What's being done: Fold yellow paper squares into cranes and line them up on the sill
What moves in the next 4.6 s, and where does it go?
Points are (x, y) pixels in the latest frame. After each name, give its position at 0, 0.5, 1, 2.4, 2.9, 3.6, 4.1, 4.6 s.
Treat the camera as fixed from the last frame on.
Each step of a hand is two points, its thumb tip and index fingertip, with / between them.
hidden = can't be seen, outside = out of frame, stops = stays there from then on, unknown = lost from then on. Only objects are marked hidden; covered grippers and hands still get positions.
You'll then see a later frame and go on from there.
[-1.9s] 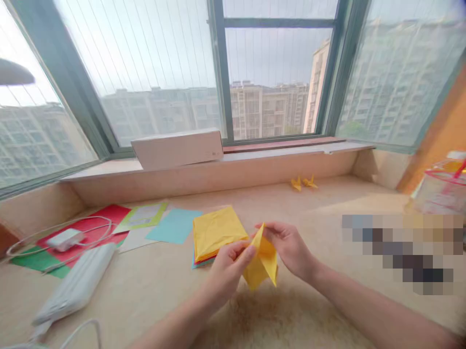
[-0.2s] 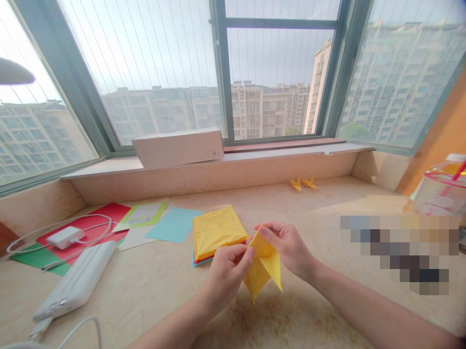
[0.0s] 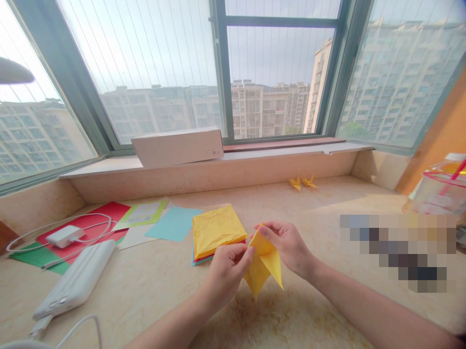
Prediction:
partly folded yellow origami paper: (263, 262) (265, 264) (265, 264) (267, 266) (261, 263) (252, 252) (247, 241) (249, 233)
left hand: (257, 248)/(250, 270) (260, 250)/(248, 272) (258, 249)/(251, 272) (260, 254)/(253, 275) (256, 245)/(248, 266) (252, 239)/(252, 245) (238, 230)/(250, 238) (229, 225)/(245, 231)
right hand: (260, 229)/(255, 231) (262, 228)/(258, 233) (259, 232)/(255, 238) (265, 226)/(258, 229) (255, 240)/(251, 226) (257, 247)/(249, 240) (256, 247)/(248, 233) (259, 237)/(252, 232)

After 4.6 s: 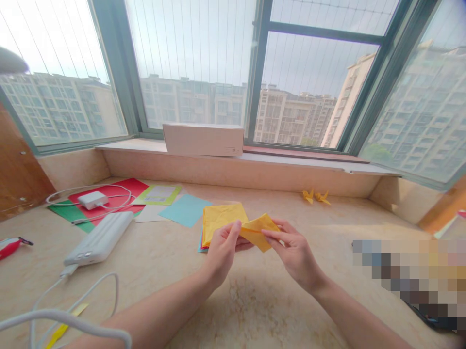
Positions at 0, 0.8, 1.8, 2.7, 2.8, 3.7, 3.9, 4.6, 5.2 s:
partly folded yellow origami paper: (258, 232) (267, 225) outside (271, 234) (266, 221) (259, 224) (265, 215) (255, 220) (261, 223)
left hand: (242, 219)/(254, 229) (256, 230)/(256, 234) unknown
right hand: (267, 237)/(260, 231) (282, 218)/(280, 216) outside (292, 236)/(285, 226) (281, 220)/(275, 215) (272, 229)/(267, 224) (278, 221)/(274, 217) (269, 229)/(263, 223) (273, 228)/(272, 228)

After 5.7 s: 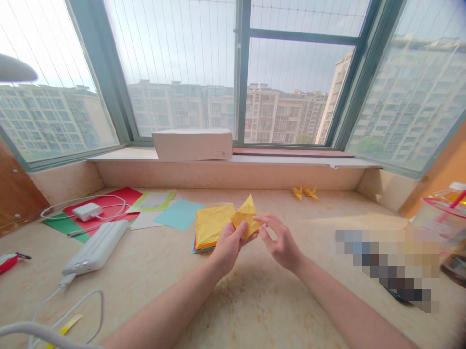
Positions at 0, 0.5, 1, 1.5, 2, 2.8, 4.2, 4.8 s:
partly folded yellow origami paper: (247, 217) (252, 214) (259, 212) (259, 214) (258, 214) (262, 223) (262, 232) (263, 231)
left hand: (250, 221)/(253, 219) (254, 226)/(257, 231) (257, 226)/(261, 239) (260, 231)/(259, 243) (262, 230)/(260, 240) (255, 228)/(251, 247) (253, 223)/(258, 234) (254, 225)/(253, 236)
right hand: (262, 228)/(254, 221) (262, 229)/(257, 227) (264, 220)/(262, 220) (265, 219)/(266, 218) (264, 220)/(265, 220) (262, 224)/(265, 208) (270, 232)/(264, 235) (264, 228)/(262, 224)

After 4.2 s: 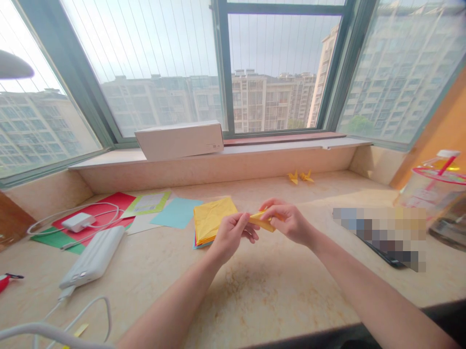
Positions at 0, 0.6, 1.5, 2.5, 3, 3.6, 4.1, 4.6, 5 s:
partly folded yellow origami paper: (261, 221) (261, 220) (262, 216) (252, 208) (252, 207) (250, 205) (251, 205) (263, 209) (271, 203)
left hand: (251, 213)/(257, 224) (252, 215)/(252, 226) (251, 213)/(253, 224) (252, 212)/(257, 226) (249, 210)/(257, 229) (249, 211)/(257, 231) (247, 212)/(251, 230) (258, 217)/(258, 238) (267, 220)/(268, 234)
right hand: (268, 220)/(262, 223) (262, 217)/(259, 213) (270, 201)/(267, 199) (254, 215)/(254, 213) (256, 220)/(250, 216) (260, 215)/(252, 212) (256, 214)/(255, 198) (254, 218)/(246, 217) (261, 206)/(257, 207)

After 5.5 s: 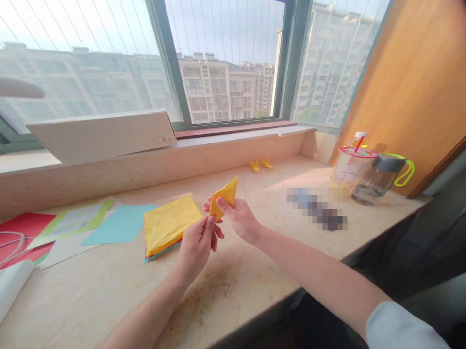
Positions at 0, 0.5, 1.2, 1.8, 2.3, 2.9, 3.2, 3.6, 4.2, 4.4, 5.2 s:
partly folded yellow origami paper: (224, 198) (221, 199) (214, 203) (208, 202) (207, 203) (213, 202) (212, 204) (211, 205) (207, 210) (213, 207) (212, 222)
left hand: (217, 216)/(223, 226) (214, 214)/(222, 225) (210, 213)/(216, 226) (198, 209)/(212, 213) (203, 211)/(216, 213) (203, 212)/(221, 211) (210, 214)/(222, 211) (207, 213)/(212, 209) (211, 217)/(217, 217) (212, 216)/(218, 219) (203, 213)/(221, 214)
right hand: (217, 199)/(208, 204) (219, 198)/(208, 210) (221, 200)/(220, 193) (224, 211)/(206, 204) (215, 220)/(211, 216) (215, 216)/(215, 219) (218, 209)/(217, 212) (224, 203)/(221, 203) (214, 223)/(209, 211) (221, 206)/(219, 204) (215, 215)/(215, 211)

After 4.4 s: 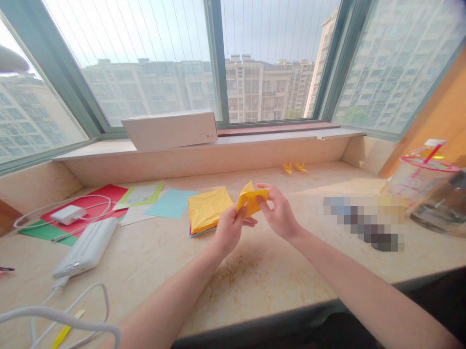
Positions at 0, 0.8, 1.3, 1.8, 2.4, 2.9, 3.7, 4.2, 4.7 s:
partly folded yellow origami paper: (250, 199) (250, 211) (253, 210) (258, 212) (250, 208) (251, 212) (244, 205) (246, 206) (250, 204)
left hand: (250, 206)/(254, 211) (244, 202)/(258, 206) (252, 205)/(261, 218) (256, 210)/(262, 221) (248, 207)/(251, 210) (248, 207)/(252, 227) (241, 200)/(243, 210) (237, 198)/(238, 196) (239, 198)/(239, 198)
right hand: (258, 198)/(256, 197) (252, 206)/(252, 202) (256, 198)/(255, 197) (258, 197)/(255, 198) (254, 198)/(255, 193) (248, 206)/(249, 206) (246, 212)/(245, 201) (252, 205)/(248, 197) (255, 203)/(251, 194)

